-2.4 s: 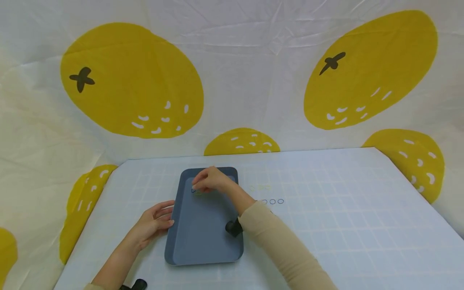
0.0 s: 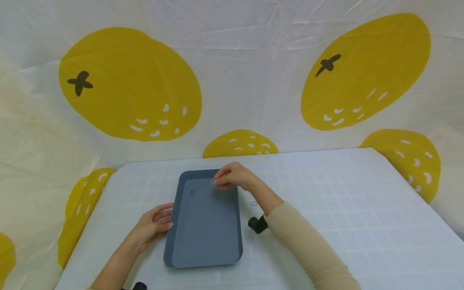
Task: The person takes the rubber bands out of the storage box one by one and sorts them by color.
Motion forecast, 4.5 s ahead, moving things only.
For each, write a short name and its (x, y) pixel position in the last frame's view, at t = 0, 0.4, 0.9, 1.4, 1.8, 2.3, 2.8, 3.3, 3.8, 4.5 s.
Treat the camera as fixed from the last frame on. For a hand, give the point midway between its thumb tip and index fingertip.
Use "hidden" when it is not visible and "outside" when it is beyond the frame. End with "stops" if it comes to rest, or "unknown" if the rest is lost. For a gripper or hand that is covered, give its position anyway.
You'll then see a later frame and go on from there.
yellow rubber band: (212, 182) (234, 179) (259, 179) (273, 186) (276, 188) stops
right hand: (213, 183) (236, 179) (262, 181) (274, 187) (276, 189) (278, 185) (263, 173) (236, 171) (211, 181) (191, 191)

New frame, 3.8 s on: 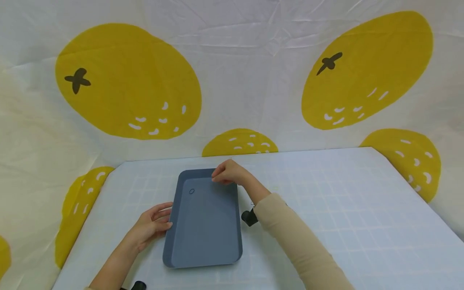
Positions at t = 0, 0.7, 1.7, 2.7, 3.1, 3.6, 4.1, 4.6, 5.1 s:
blue rubber band: (191, 192) (191, 192) (192, 193) (201, 185) (211, 183) (221, 179) (236, 177) (256, 179) (276, 177)
right hand: (211, 180) (190, 190) (192, 195) (199, 185) (210, 182) (222, 179) (238, 178) (258, 179) (279, 178)

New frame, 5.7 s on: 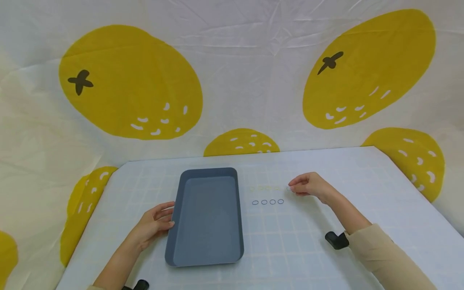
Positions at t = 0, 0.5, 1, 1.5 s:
blue rubber band: (289, 188) (291, 197) (289, 200) (289, 200)
right hand: (291, 189) (291, 198) (290, 200) (289, 201)

